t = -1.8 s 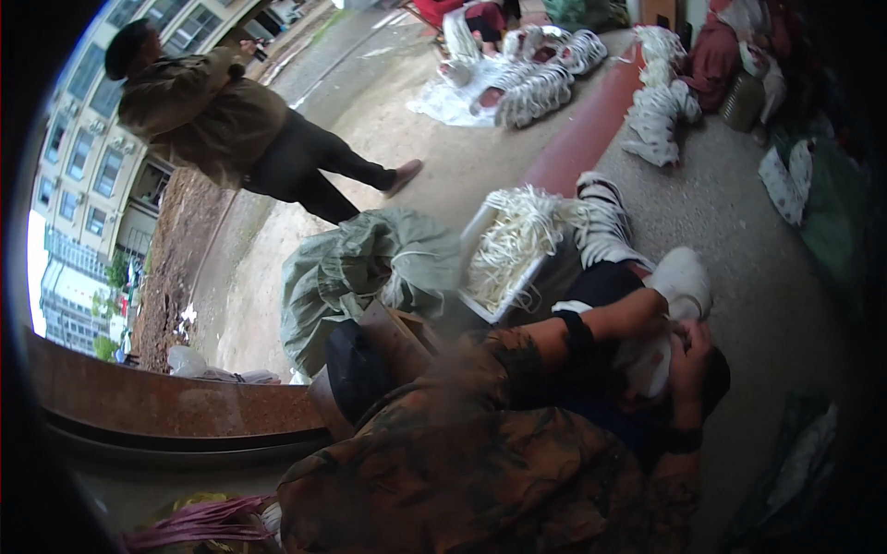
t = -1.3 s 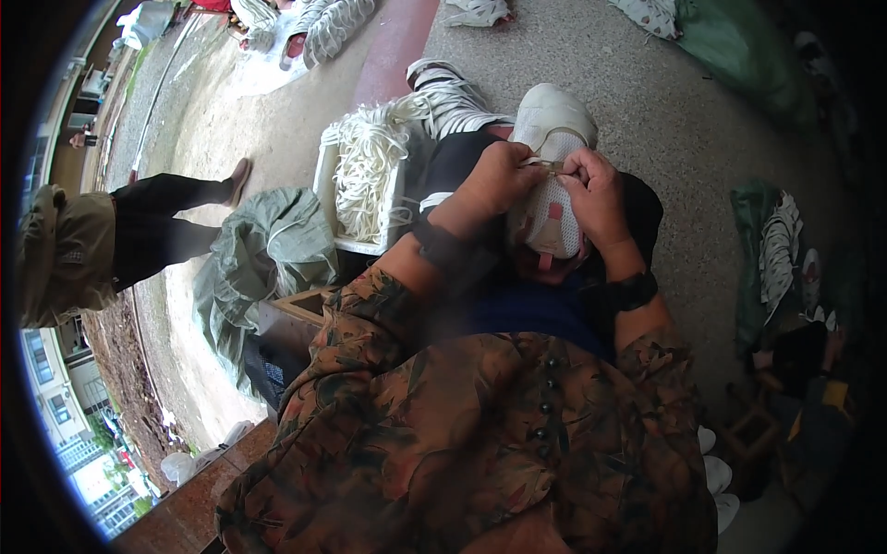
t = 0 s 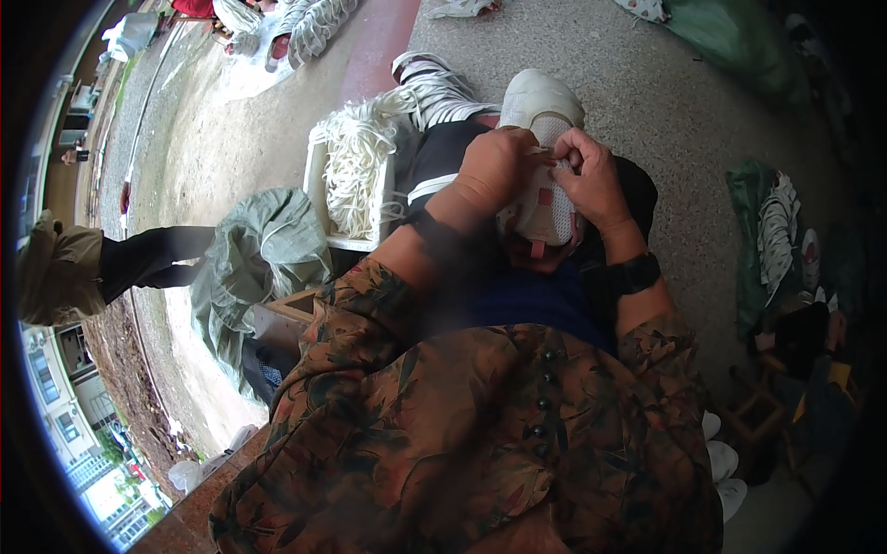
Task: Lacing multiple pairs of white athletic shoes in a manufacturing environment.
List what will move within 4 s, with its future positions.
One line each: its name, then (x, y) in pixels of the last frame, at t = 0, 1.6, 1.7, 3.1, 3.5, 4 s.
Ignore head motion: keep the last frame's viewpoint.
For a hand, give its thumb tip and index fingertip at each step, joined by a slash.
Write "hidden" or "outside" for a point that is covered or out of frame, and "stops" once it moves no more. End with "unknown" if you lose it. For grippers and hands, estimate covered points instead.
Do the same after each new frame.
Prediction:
left hand: (542, 162)/(533, 156) (531, 161)/(529, 154) (534, 159)/(532, 155) (545, 162)/(531, 149) (543, 155)/(533, 148) (217, 132)/(235, 130)
right hand: (553, 167)/(559, 157) (552, 159)/(565, 151) (556, 162)/(564, 153) (578, 157)/(579, 155) (558, 164)/(564, 158) (841, 286)/(842, 284)

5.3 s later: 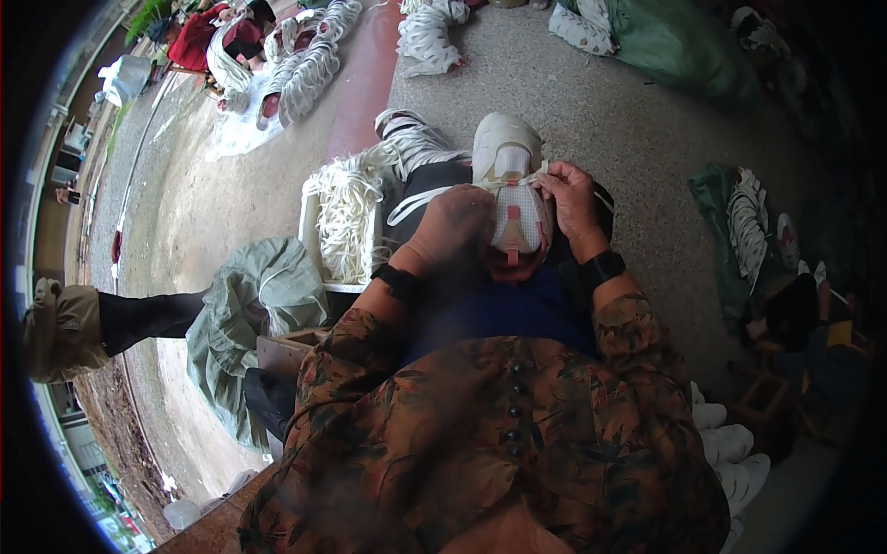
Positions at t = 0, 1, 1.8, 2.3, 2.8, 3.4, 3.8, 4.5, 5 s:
white sneaker with pink trim: (511, 195) (522, 183) (523, 177) (510, 192) (512, 193) (513, 163) (514, 160) (515, 161) (518, 169)
flat white shoelace: (513, 180) (510, 179) (443, 186) (450, 188) (451, 189) (444, 190) (444, 187) (453, 185) (469, 186)
left hand: (485, 213)/(489, 204) (490, 202)/(493, 194) (506, 204)/(506, 191) (511, 207)/(513, 195) (516, 208)/(516, 199) (532, 202)/(523, 193) (536, 198)/(538, 187) (551, 197)/(546, 196) (525, 214)/(533, 206)
right hand: (538, 176)/(538, 175) (540, 175)/(544, 171) (542, 175)/(546, 177) (535, 199)/(531, 188) (537, 192)/(539, 191) (537, 195)/(539, 188) (540, 186)/(543, 187) (551, 191)/(556, 192) (537, 195)/(524, 182)

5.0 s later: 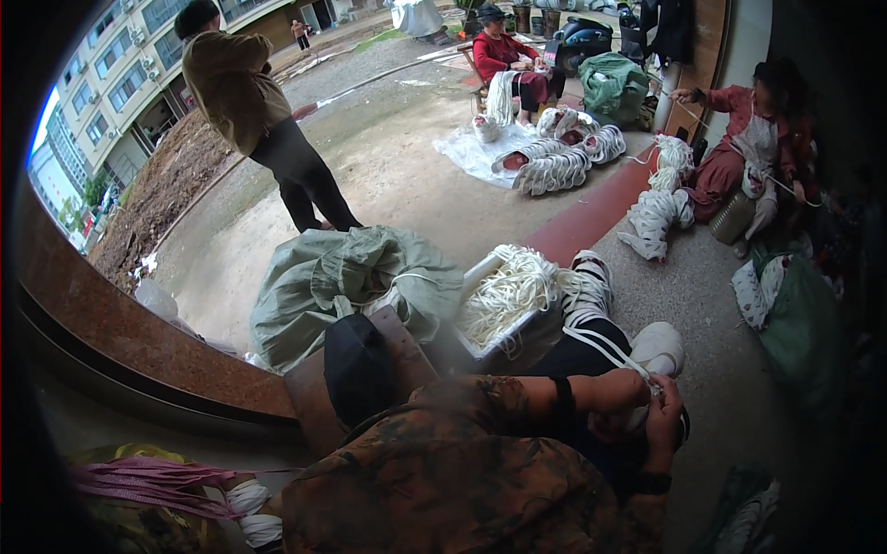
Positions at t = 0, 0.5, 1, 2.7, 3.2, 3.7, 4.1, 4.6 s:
flat white shoelace: (621, 357) (599, 340) (590, 339) (599, 333) (610, 338) (604, 334) (606, 331) (672, 391)
left hand: (635, 403)/(643, 402) (636, 391)/(642, 377) (630, 379)/(630, 377) (644, 370)/(639, 365) (643, 390)/(644, 384) (634, 379)/(635, 375) (631, 377)/(632, 374) (631, 374)/(628, 368)
right hand: (655, 397)/(655, 383) (638, 393)/(632, 381) (646, 375)/(641, 376) (651, 376)/(653, 373) (648, 379)/(651, 380) (645, 386)/(647, 386) (642, 386)/(643, 387) (746, 441)/(726, 445)

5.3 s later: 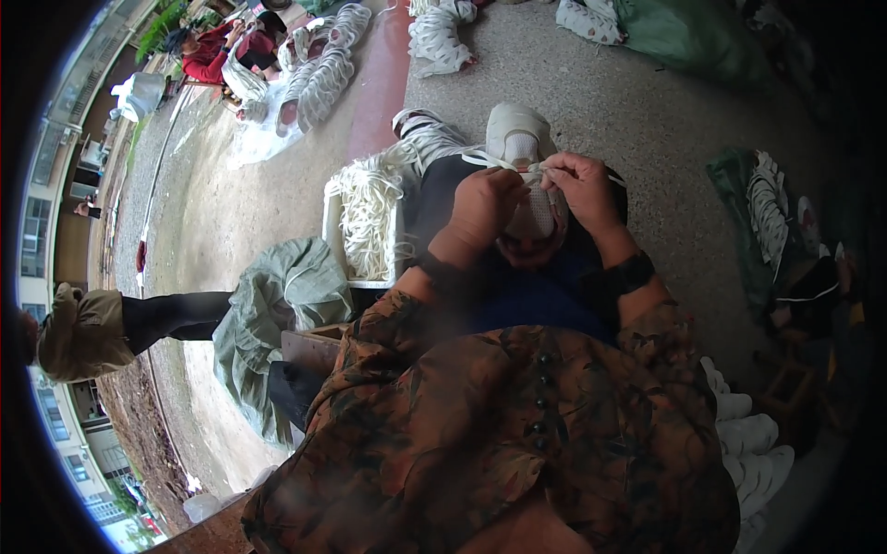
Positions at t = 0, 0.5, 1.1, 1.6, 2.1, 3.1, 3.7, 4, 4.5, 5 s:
flat white shoelace: (527, 172) (523, 169) (527, 167) (501, 166) (611, 136) (599, 174) (562, 217) (538, 225) (553, 251) (558, 260)
left hand: (524, 191)/(517, 188) (526, 176)/(527, 174) (524, 180)/(528, 175) (538, 226)/(540, 215) (518, 195)/(520, 191) (504, 155)/(512, 168) (512, 172)/(496, 146) (564, 236)/(555, 239) (558, 245)/(562, 235) (556, 243)/(554, 231)
right hand: (549, 172)/(544, 168) (533, 179)/(533, 181) (535, 183)/(532, 180) (526, 155)/(521, 159) unknown

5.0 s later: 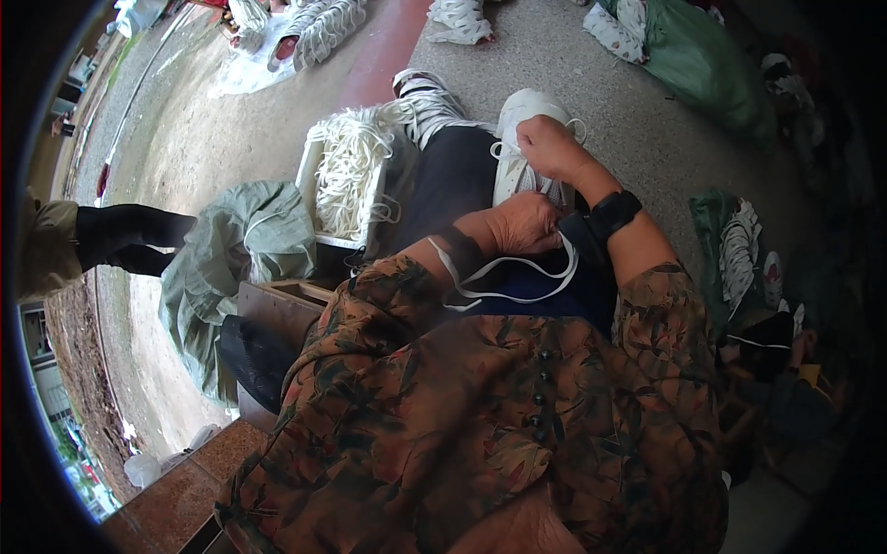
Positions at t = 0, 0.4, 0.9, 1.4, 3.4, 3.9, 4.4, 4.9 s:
left hand: (554, 240)/(554, 227) (558, 242)/(559, 234) (554, 239)/(565, 231) (551, 238)/(566, 230) (583, 391)/(562, 390) (564, 405)/(561, 386) (564, 389)/(570, 387) (576, 408)/(557, 389)
right hand: (525, 143)/(525, 145) (561, 105)/(569, 106) (570, 143)/(575, 142) (593, 151)/(592, 156) (522, 136)/(553, 138) (566, 157)/(568, 159) (548, 186)/(545, 167) (540, 194)/(536, 166)

